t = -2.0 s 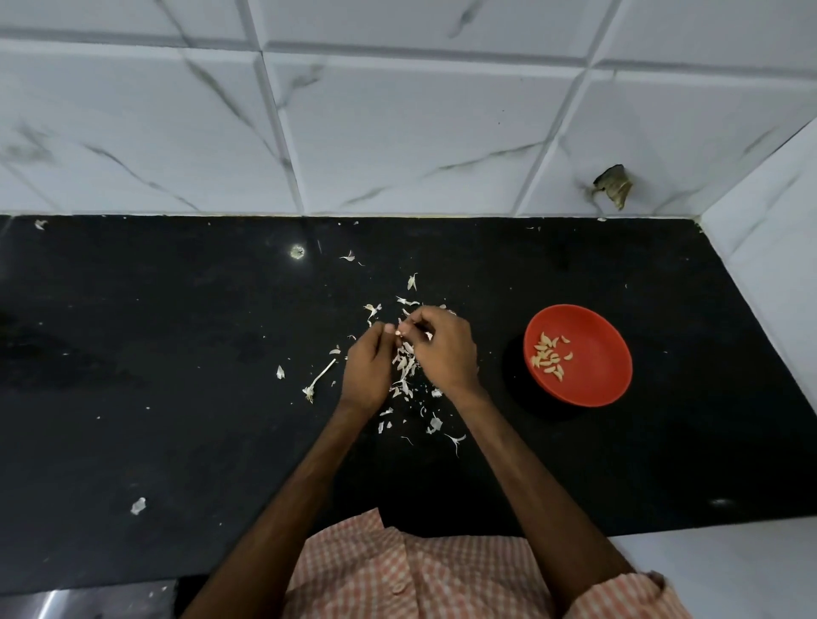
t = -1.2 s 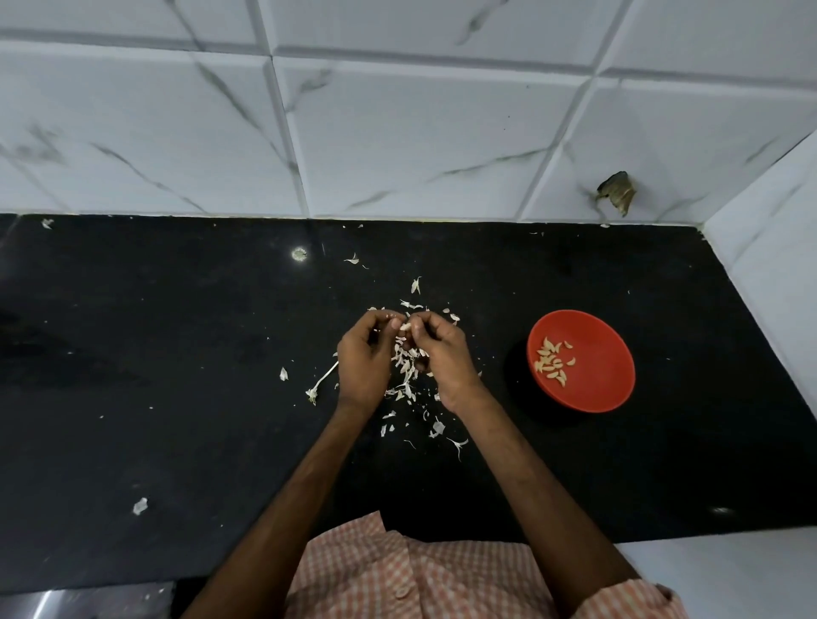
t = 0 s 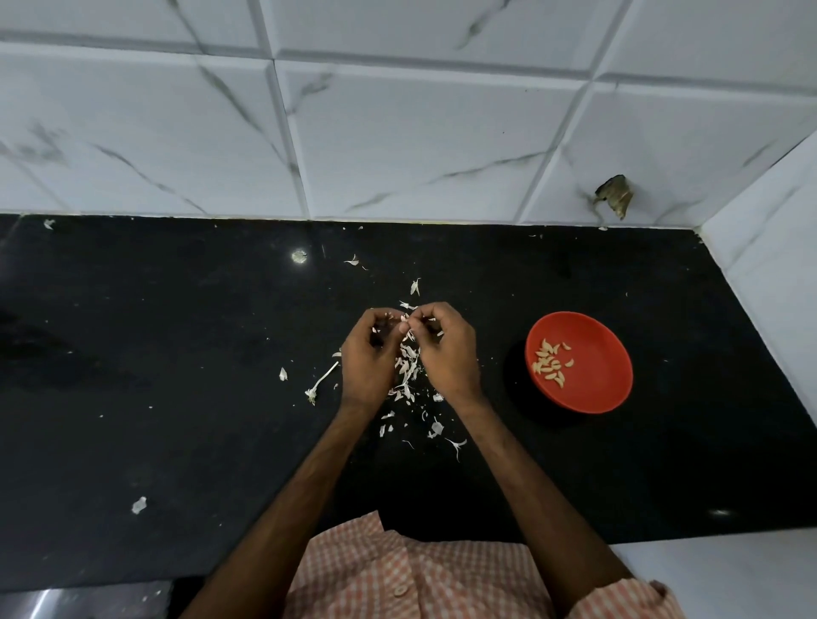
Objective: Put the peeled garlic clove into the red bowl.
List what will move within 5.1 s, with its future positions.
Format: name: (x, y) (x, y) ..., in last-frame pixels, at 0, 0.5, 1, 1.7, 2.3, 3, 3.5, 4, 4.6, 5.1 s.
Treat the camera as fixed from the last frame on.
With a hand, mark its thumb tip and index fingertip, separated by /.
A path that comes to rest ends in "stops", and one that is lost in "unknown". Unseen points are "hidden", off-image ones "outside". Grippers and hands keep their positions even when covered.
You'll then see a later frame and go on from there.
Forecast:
small garlic clove: (403, 318) (390, 319) (389, 322) (392, 324) (385, 324) (374, 315) (537, 344) (584, 360) hidden hidden
left hand: (404, 323)/(402, 317) (395, 323)/(394, 318) (397, 331)/(386, 314) (393, 331)/(393, 321) (382, 327)/(384, 317) (372, 320)/(374, 310) (518, 345)/(526, 330) (547, 322)/(555, 316) (403, 363)/(404, 361) (370, 362)/(378, 358)
right hand: (412, 321)/(411, 320) (414, 331)/(417, 318) (396, 323)/(393, 321) (393, 319)/(395, 320) (395, 324)/(389, 324) (409, 320)/(416, 322) (591, 322)/(535, 297) (647, 338)/(594, 316) (443, 366)/(440, 360) (417, 380)/(417, 364)

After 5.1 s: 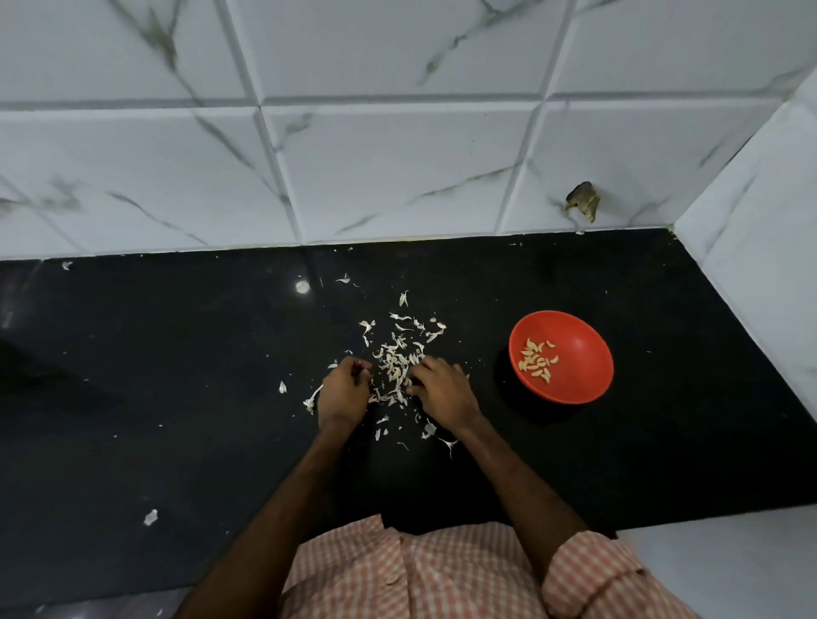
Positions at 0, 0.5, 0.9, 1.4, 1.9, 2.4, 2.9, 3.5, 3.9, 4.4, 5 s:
small garlic clove: hidden hidden (438, 382) (409, 370) (407, 364) (404, 357) (401, 351) (396, 344) (394, 338) (393, 342) (396, 346)
left hand: (363, 370)/(370, 366) (393, 371)/(394, 369) (388, 374)/(393, 361) (401, 370)/(400, 378) (402, 364)/(396, 378) (400, 358)/(401, 374) (395, 347)/(398, 368) (388, 344)/(402, 346) (389, 340)/(402, 341) (386, 341)/(394, 341) (392, 346)/(394, 344)
right hand: (408, 385)/(408, 370) (446, 376)/(444, 372) (441, 386)/(437, 382) (418, 376)/(414, 370) (412, 370)/(407, 369) (404, 360)/(406, 364) (407, 351)/(406, 355) (400, 347)/(395, 351) (404, 336)/(404, 356) (391, 348)/(391, 346) (389, 346)/(397, 356)

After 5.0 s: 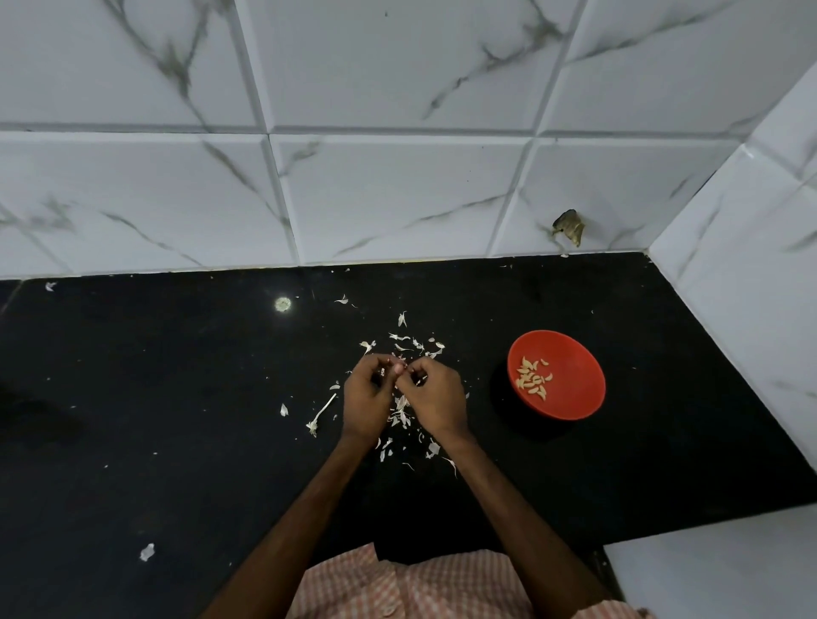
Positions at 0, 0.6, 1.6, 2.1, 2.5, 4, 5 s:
small garlic clove: (402, 366) (398, 362) (397, 358) (394, 364) (392, 359) (402, 354) (411, 348)
left hand: (399, 366)/(400, 364) (392, 362)/(395, 358) (391, 358)/(394, 359) (392, 364)/(393, 365) (392, 361)/(395, 366) (396, 357)/(402, 356) (395, 359)/(393, 345)
right hand: (396, 367)/(403, 376) (401, 367)/(400, 368) (403, 361)/(401, 356) (396, 364)/(405, 368) (394, 359)/(403, 364) (397, 356)/(407, 357) (414, 350)/(416, 351)

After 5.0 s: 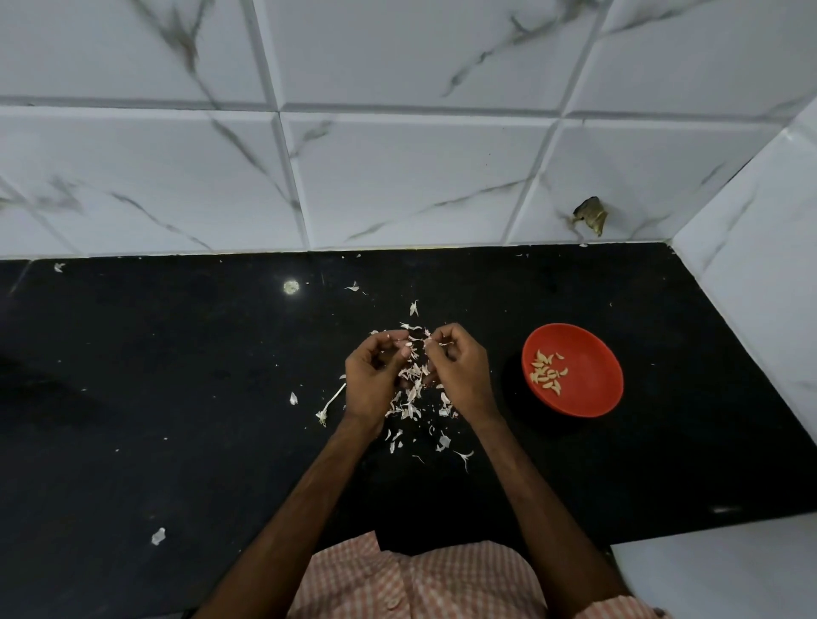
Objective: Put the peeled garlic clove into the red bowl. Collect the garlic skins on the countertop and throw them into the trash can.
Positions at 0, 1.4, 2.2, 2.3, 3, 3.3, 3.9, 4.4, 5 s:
small garlic clove: (425, 341) (414, 342) (509, 352) (535, 354) hidden hidden hidden hidden hidden
left hand: (408, 351)/(406, 337) (416, 347)/(392, 335) (487, 345)/(470, 333) (497, 347)/(482, 337) (450, 404)/(455, 395) (343, 428)/(284, 403) (360, 391)/(353, 360) (374, 366)/(361, 363) (354, 321)/(365, 309)
right hand: (428, 343)/(429, 344) (422, 345)/(417, 341) (509, 359)/(507, 344) (536, 368)/(535, 348) (526, 378)/(531, 350) (424, 458)/(464, 407) (457, 387)/(484, 372) (457, 363)/(460, 357) (484, 362)/(479, 343)

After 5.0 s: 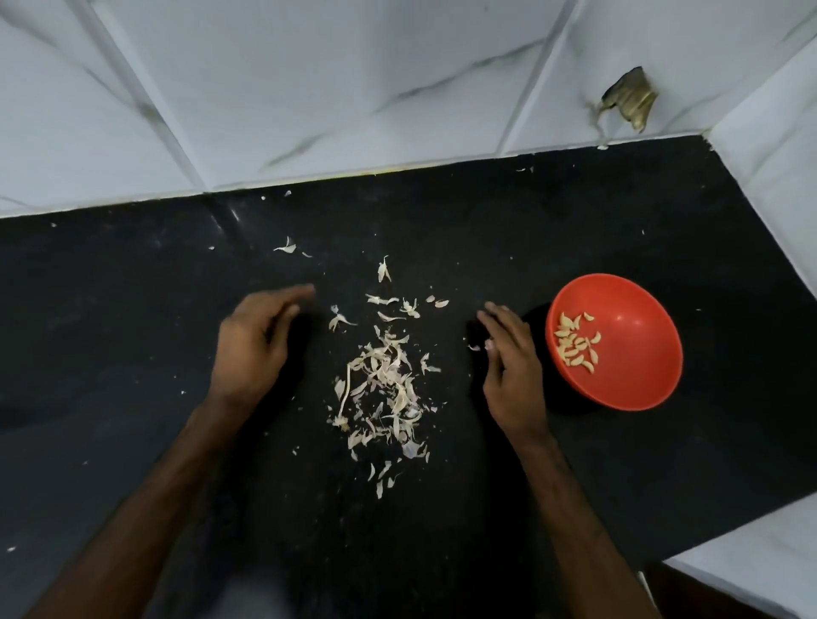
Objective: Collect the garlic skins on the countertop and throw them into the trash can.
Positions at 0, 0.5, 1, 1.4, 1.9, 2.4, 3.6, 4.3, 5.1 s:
pile of garlic skins: (384, 393) (384, 386) (387, 393) (384, 391) (384, 391) (384, 391) (365, 388) (305, 452) (328, 428)
left hand: (294, 310)/(308, 288) (374, 328)/(383, 283) (378, 342)/(374, 292) (260, 230)/(220, 199) (224, 257)/(246, 241) (246, 343)/(259, 338) (157, 463)/(201, 407) (277, 397)/(326, 387) (318, 400)/(358, 379)
right hand: (493, 341)/(482, 313) (404, 326)/(405, 281) (405, 328)/(400, 281) (354, 234)/(356, 198) (286, 216)/(274, 197) (387, 290)/(365, 272) (320, 375)/(334, 382) (292, 404)/(273, 430) (308, 390)/(300, 356)

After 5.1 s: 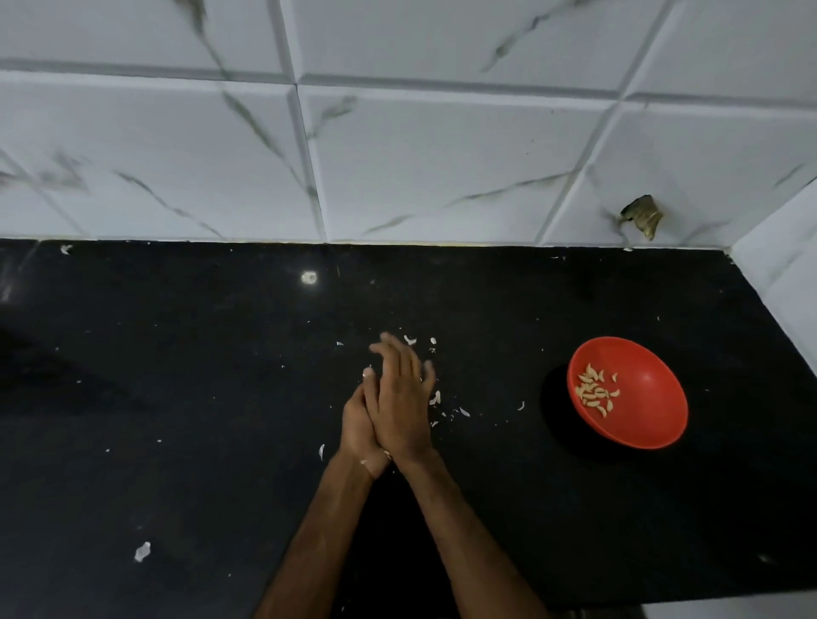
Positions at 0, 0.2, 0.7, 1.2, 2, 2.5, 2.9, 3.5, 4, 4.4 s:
pile of garlic skins: (377, 408) (341, 408) (256, 430) (252, 423) (290, 421) (336, 409) (329, 402) (335, 413) (265, 425) (237, 412)
left hand: (375, 382)/(405, 372) (343, 374)/(335, 392) (255, 392)/(242, 412) (246, 388)/(232, 407) (280, 391)/(266, 407) (334, 381)/(331, 399) (327, 373)/(341, 382) (340, 373)/(318, 399) (277, 382)/(261, 396) (242, 372)/(230, 387)
right hand: (372, 370)/(370, 349) (419, 388)/(405, 373) (331, 501)/(364, 423) (374, 337)/(413, 320) (431, 439)/(409, 424) (336, 410)/(322, 412) (346, 396)/(310, 378) (366, 378)/(350, 369) (338, 416)/(395, 366) (293, 336)/(306, 317)

